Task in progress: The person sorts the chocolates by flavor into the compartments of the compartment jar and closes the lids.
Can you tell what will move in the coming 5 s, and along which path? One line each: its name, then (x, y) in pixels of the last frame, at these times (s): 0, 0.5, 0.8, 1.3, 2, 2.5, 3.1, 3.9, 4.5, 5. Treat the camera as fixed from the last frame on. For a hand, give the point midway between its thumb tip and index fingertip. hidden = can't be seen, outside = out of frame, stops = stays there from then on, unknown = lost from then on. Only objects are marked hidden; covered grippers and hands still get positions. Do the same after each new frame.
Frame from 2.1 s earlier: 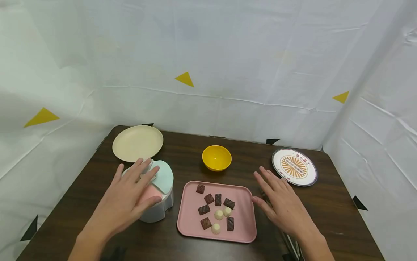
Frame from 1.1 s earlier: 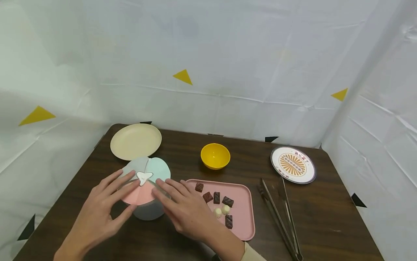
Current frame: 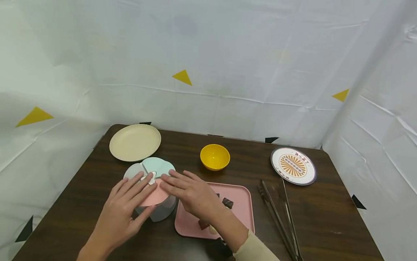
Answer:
pink jar lid flap: (154, 194) (157, 193) (158, 190) (154, 180) (154, 177) stops
left hand: (159, 192) (161, 191) (159, 188) (153, 180) (155, 178) (157, 177) (154, 178) stops
right hand: (173, 186) (175, 184) (174, 181) (176, 176) (176, 173) (176, 172) (177, 172) (179, 173) (188, 175) (220, 181)

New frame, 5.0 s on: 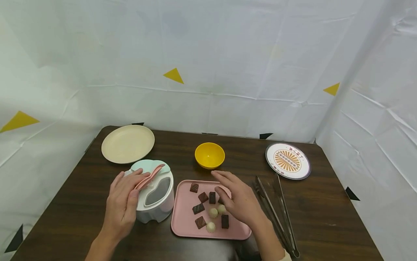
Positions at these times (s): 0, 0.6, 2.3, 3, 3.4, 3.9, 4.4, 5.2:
metal tongs: (278, 214) (275, 202) (254, 202) (244, 206) (245, 207) (246, 205) (237, 198) (188, 195)
dark rectangular chocolate: (224, 200) (224, 200) (224, 200) (224, 200) (224, 200) (225, 197) (213, 186) (162, 188)
right hand: (215, 179) (273, 192) (257, 202) (247, 206) (248, 206) (249, 205) (240, 198) (197, 194)

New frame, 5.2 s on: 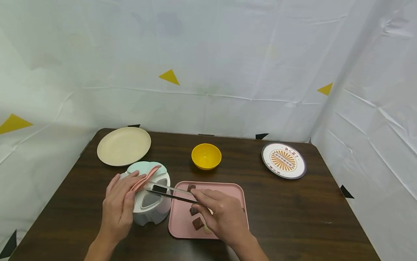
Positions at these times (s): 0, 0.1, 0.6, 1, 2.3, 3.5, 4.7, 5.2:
metal tongs: (184, 196) (184, 196) (184, 198) (184, 198) (188, 192) (248, 220) (249, 223) (242, 211)
dark rectangular chocolate: (222, 221) (222, 221) (222, 221) (222, 221) (222, 221) (222, 221) (222, 217) (212, 200)
right hand: (194, 195) (193, 195) (192, 195) (193, 196) (199, 188) (251, 218) (253, 220) (247, 210)

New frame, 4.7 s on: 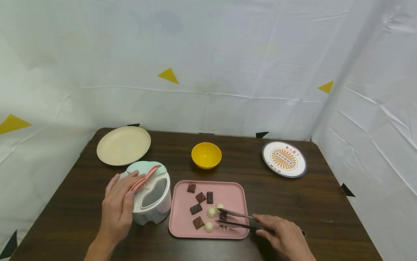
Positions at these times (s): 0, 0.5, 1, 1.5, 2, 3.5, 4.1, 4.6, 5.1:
metal tongs: (250, 222) (243, 211) (203, 199) (187, 199) (187, 199) (231, 202) (232, 203) (236, 199) (227, 194)
dark rectangular chocolate: (223, 216) (212, 200) (173, 189) (159, 189) (157, 192) hidden hidden hidden hidden
dark rectangular chocolate: (210, 197) (210, 197) (210, 197) (210, 197) (210, 197) (210, 197) (210, 197) (213, 192) (200, 180)
right hand: (254, 220) (248, 210) (214, 201) (197, 198) (196, 199) (235, 200) (236, 200) (241, 198) (232, 193)

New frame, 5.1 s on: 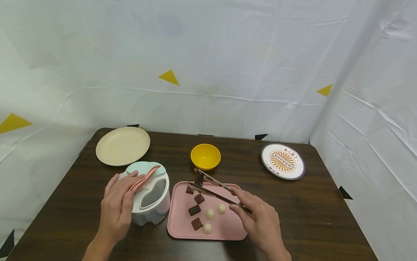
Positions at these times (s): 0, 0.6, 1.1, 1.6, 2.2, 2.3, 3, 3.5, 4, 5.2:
metal tongs: (225, 195) (188, 201) (185, 202) (188, 201) (211, 212) (211, 213) (213, 214) (214, 212) (217, 203) (184, 198)
dark rectangular chocolate: (199, 181) (163, 191) (157, 191) hidden hidden hidden hidden hidden hidden hidden
dark rectangular chocolate: (194, 210) (194, 210) (194, 210) (194, 210) (194, 210) (194, 210) (194, 210) (198, 207) (198, 194) (158, 191)
right hand: (231, 194) (198, 202) (192, 201) (198, 202) (217, 211) (217, 212) (217, 212) (220, 210) (221, 203) (193, 198)

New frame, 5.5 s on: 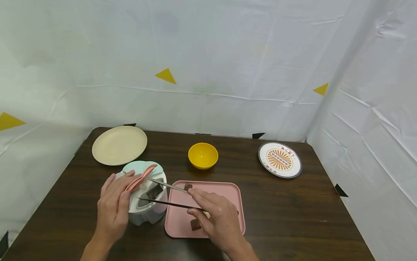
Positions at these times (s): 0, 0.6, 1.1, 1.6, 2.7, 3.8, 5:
metal tongs: (181, 198) (184, 197) (199, 196) (244, 196) (270, 209) (268, 210) (275, 211)
right hand: (191, 197) (193, 196) (206, 195) (245, 196) (273, 208) (270, 210) (243, 187)

